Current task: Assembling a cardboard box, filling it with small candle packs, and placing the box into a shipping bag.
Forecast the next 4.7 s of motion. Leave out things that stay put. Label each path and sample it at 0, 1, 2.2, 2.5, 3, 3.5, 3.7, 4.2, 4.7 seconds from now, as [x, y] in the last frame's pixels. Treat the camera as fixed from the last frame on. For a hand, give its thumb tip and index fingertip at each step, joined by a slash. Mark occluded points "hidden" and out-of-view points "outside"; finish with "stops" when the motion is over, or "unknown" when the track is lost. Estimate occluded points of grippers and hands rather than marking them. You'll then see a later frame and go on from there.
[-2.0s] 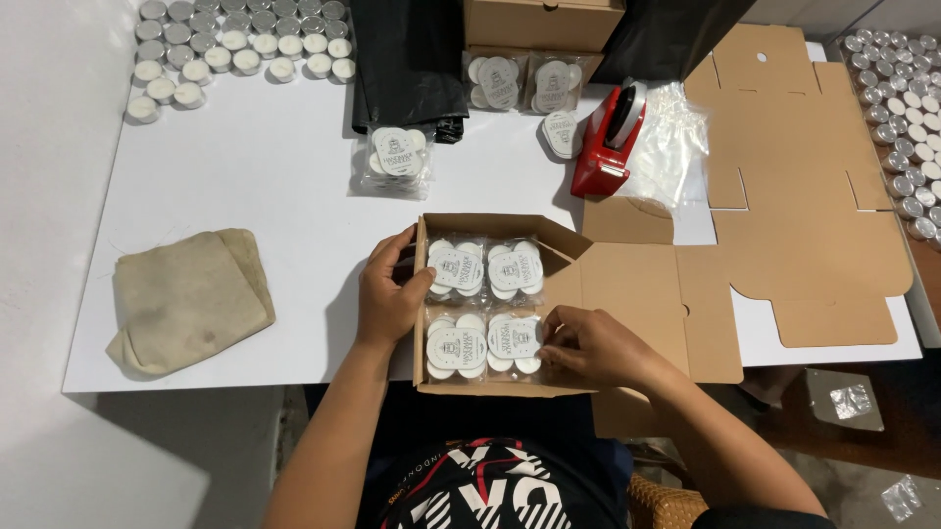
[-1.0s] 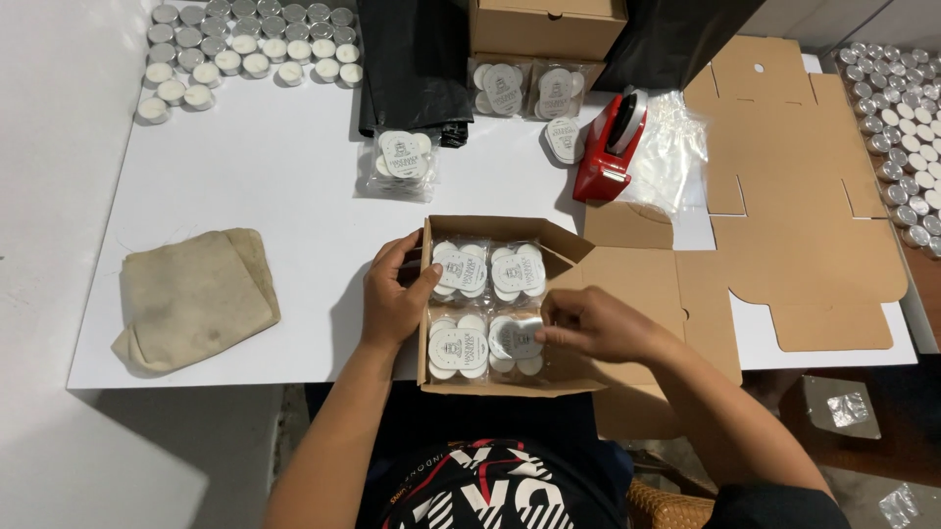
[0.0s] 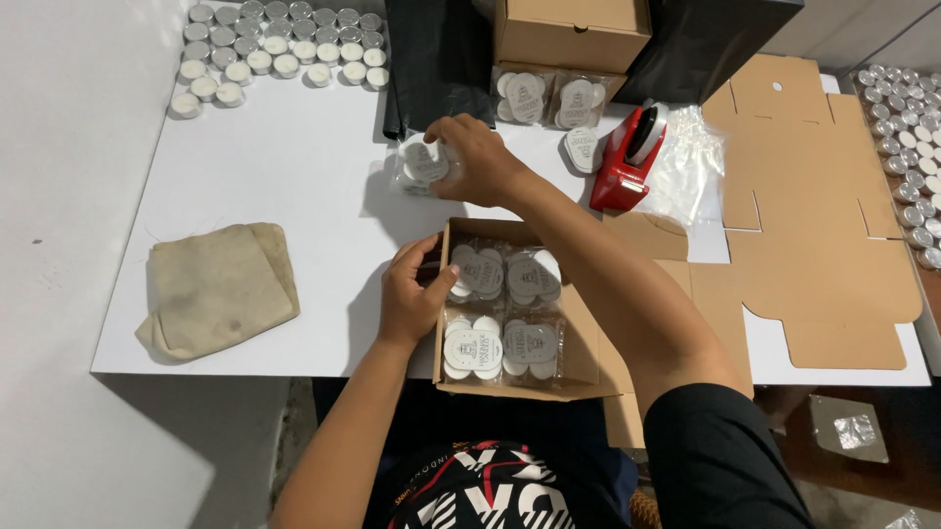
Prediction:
bagged pack of tealight candles: [423, 162] [528, 346] [533, 356] stops
bagged pack of tealight candles: hidden [425, 164] [415, 167] [432, 165] [478, 308] stops
bagged pack of tealight candles: hidden hidden hidden hidden [420, 172] [420, 172] [418, 173] [499, 233] [544, 304]
right hand: [439, 188]/[429, 142] [547, 358]/[545, 319] [424, 197]/[418, 158] [438, 201]/[433, 145] [483, 336]/[475, 289] [453, 202]/[450, 174] [430, 204]/[430, 171] [520, 261]/[504, 203] [554, 337]/[541, 285]

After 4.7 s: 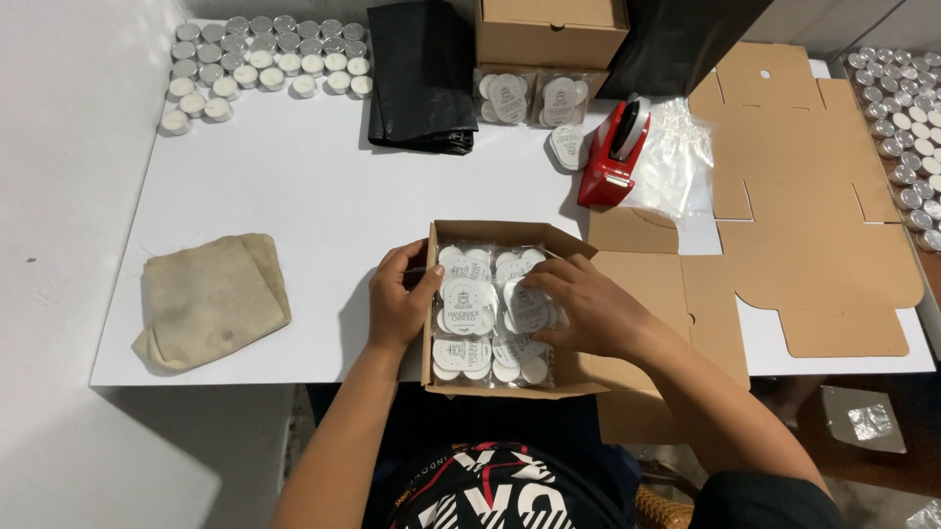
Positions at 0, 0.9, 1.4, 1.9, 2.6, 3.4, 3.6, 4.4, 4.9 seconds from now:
bagged pack of tealight candles: [529, 304] [525, 310] [557, 310] stops
left hand: [440, 266]/[426, 247] [440, 266]/[426, 247] [442, 267]/[426, 242] [461, 262]/[434, 206] [558, 273]/[548, 259] [546, 368]/[551, 251] [550, 365]/[546, 255] [561, 332]/[547, 258] [572, 282]/[550, 211]
right hand: [541, 337]/[527, 285] [526, 345]/[525, 282] [584, 312]/[608, 241] [565, 314]/[557, 266] [597, 395]/[589, 362] [545, 366]/[535, 345] [551, 381]/[546, 334] [749, 348]/[755, 332] [654, 374]/[652, 336]

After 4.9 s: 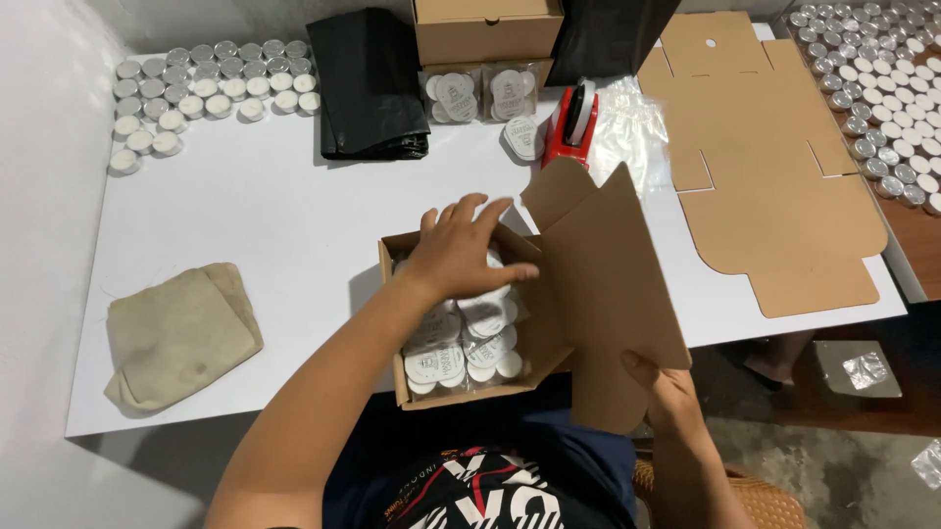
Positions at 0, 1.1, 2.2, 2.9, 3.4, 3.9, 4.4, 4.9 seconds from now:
cardboard mailer box: [465, 317] [452, 291] [431, 291] [432, 288] [437, 286] [434, 298] [433, 293] [428, 290]
left hand: [535, 270]/[507, 202] [438, 214]/[440, 193] [380, 222]/[385, 222] [392, 271]/[401, 208] [339, 368]/[342, 249] [371, 420]/[361, 292] [396, 375]/[356, 291] [401, 357]/[365, 298]
right hand: [623, 351]/[618, 314] [607, 219]/[577, 226] [523, 330]/[521, 242] [498, 362]/[511, 272] [549, 319]/[507, 228] [568, 385]/[519, 272] [516, 341]/[519, 267] [503, 338]/[507, 284]

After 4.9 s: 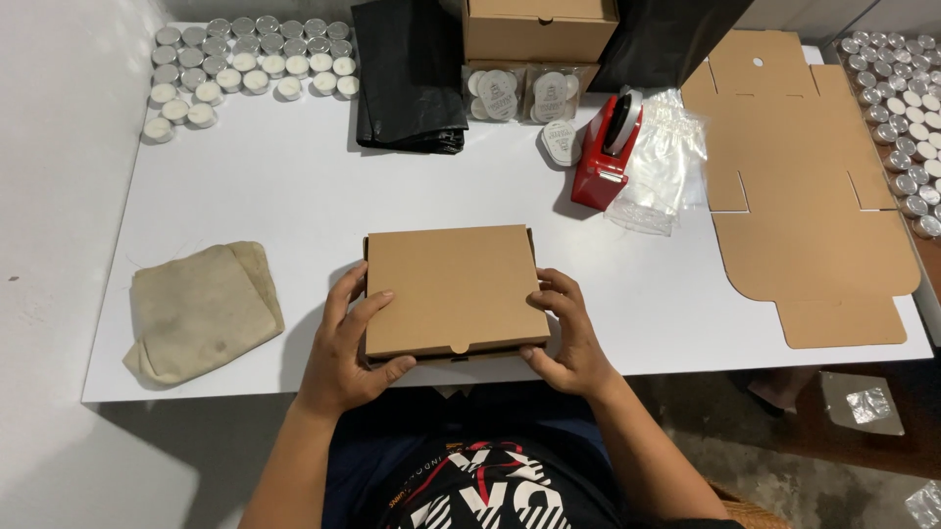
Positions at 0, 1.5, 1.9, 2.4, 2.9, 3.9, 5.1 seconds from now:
cardboard mailer box: [453, 294] [443, 294] [442, 294] [440, 297] [435, 294] [408, 268] [408, 271]
left hand: [420, 358]/[389, 296] [374, 268]/[353, 225] [420, 285]/[376, 227] [461, 398]/[444, 278] [414, 368]/[433, 251] [419, 342]/[417, 241] [420, 339]/[418, 246]
right hand: [524, 349]/[533, 295] [515, 277]/[527, 229] [487, 292]/[503, 238] [477, 294]/[477, 246] [480, 384]/[445, 251] [436, 149]/[425, 129] [464, 88]/[470, 86]

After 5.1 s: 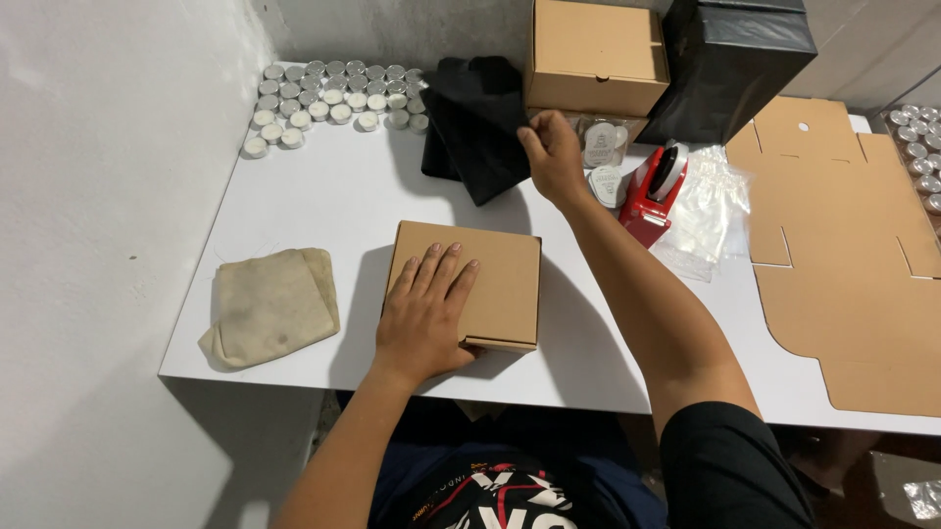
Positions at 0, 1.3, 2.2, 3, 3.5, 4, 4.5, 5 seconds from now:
cardboard mailer box: [465, 285] [444, 311] [444, 311] [474, 286] [588, 310] [604, 302] stops
black plastic shipping bag: [478, 126] [560, 236] [341, 311] [338, 302] [386, 282] [396, 287] [392, 274] [386, 269]
left hand: [466, 351]/[474, 264] [472, 255]/[420, 230] [248, 368]/[211, 363] [274, 389]/[260, 359] [378, 363]/[362, 349] [437, 414]/[460, 450] [412, 363]/[407, 338] [389, 346]/[394, 325]
right hand: [526, 130]/[532, 128] [673, 258]/[673, 250] [549, 334]/[554, 272] [523, 361]/[515, 266] [616, 407]/[641, 310] [623, 405]/[659, 314] [620, 403]/[660, 303] [615, 393]/[658, 301]

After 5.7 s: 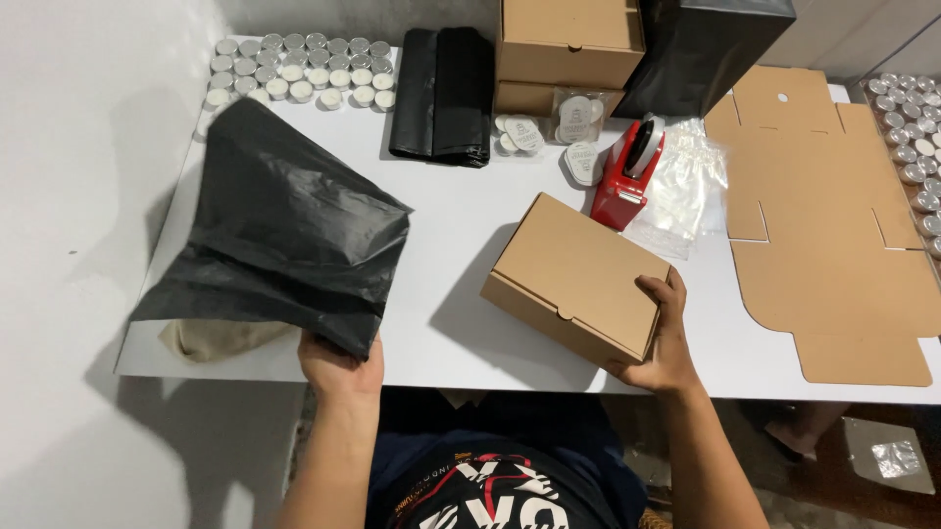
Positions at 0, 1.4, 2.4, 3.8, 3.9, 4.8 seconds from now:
cardboard mailer box: [575, 281] [576, 277] [576, 282] [540, 296] [534, 290] [498, 312]
black plastic shipping bag: [287, 232] [354, 206] [376, 200] [377, 216] [374, 216] [368, 209]
left hand: [268, 292]/[287, 265] [412, 244]/[417, 229] [395, 301]/[404, 290] [430, 278]/[439, 275] [429, 280]/[440, 278] [427, 269]/[433, 267]
right hand: [600, 370]/[642, 280] [597, 365]/[641, 279] [595, 369]/[640, 284] [583, 356]/[620, 297] [578, 366]/[610, 308] [523, 404]/[569, 330]

